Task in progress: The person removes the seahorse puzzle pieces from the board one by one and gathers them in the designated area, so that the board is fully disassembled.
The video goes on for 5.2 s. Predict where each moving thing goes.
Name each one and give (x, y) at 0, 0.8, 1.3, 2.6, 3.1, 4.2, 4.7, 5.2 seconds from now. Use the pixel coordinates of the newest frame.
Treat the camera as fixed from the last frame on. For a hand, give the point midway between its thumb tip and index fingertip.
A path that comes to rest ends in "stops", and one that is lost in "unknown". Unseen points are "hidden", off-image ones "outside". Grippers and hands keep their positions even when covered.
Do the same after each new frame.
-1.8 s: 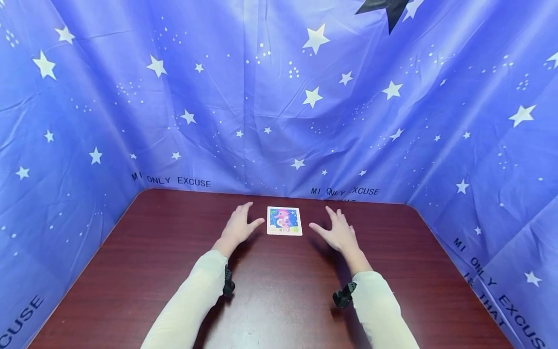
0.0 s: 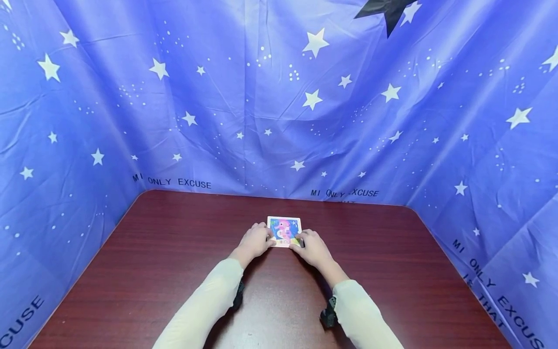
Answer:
seahorse puzzle board: (285, 232) (286, 245) (287, 250) stops
blue corner puzzle piece: (294, 224) (295, 236) stops
pink puzzle piece: (284, 224) (285, 236) stops
left hand: (278, 242) (278, 258) (278, 262) (283, 257) stops
right hand: (297, 243) (300, 259) (301, 263) (305, 247) (304, 244) stops

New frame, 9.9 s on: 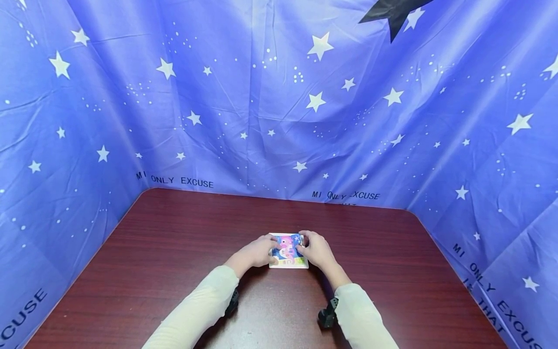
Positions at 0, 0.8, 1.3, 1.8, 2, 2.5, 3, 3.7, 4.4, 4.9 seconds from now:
blue corner puzzle piece: (298, 239) (299, 238) (307, 238) (316, 237) (321, 237) (334, 236) (344, 238) (350, 240) stops
right hand: (302, 242) (305, 240) (313, 240) (323, 239) (328, 239) (341, 238) (351, 240) (359, 243) stops

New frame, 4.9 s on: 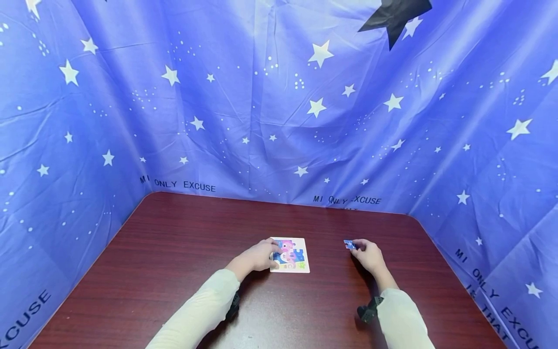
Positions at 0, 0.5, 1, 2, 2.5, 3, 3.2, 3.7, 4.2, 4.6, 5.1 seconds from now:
right hand: (358, 248) (347, 246) (331, 243) (302, 246) stops

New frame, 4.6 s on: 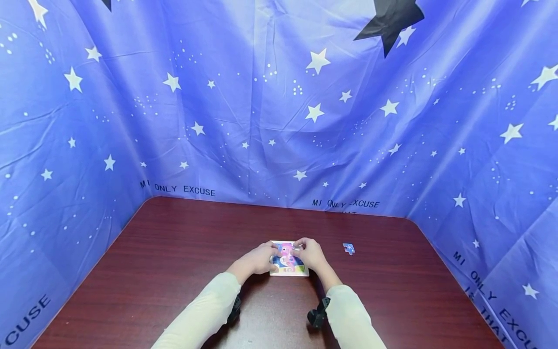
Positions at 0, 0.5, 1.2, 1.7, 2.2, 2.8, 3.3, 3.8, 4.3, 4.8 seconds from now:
pink puzzle piece: (288, 248) (288, 247) (288, 246) (292, 245) (302, 245) (317, 244) (329, 246) (333, 247) stops
right hand: (297, 251) (297, 249) (297, 250) (301, 248) (312, 249) (327, 249) (340, 250) stops

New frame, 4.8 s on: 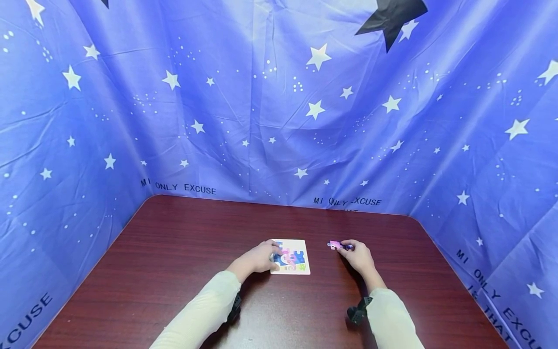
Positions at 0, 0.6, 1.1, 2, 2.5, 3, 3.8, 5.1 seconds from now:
right hand: (345, 248) (345, 248) (345, 248) (327, 246) (312, 246) (299, 249) (288, 250) (285, 252)

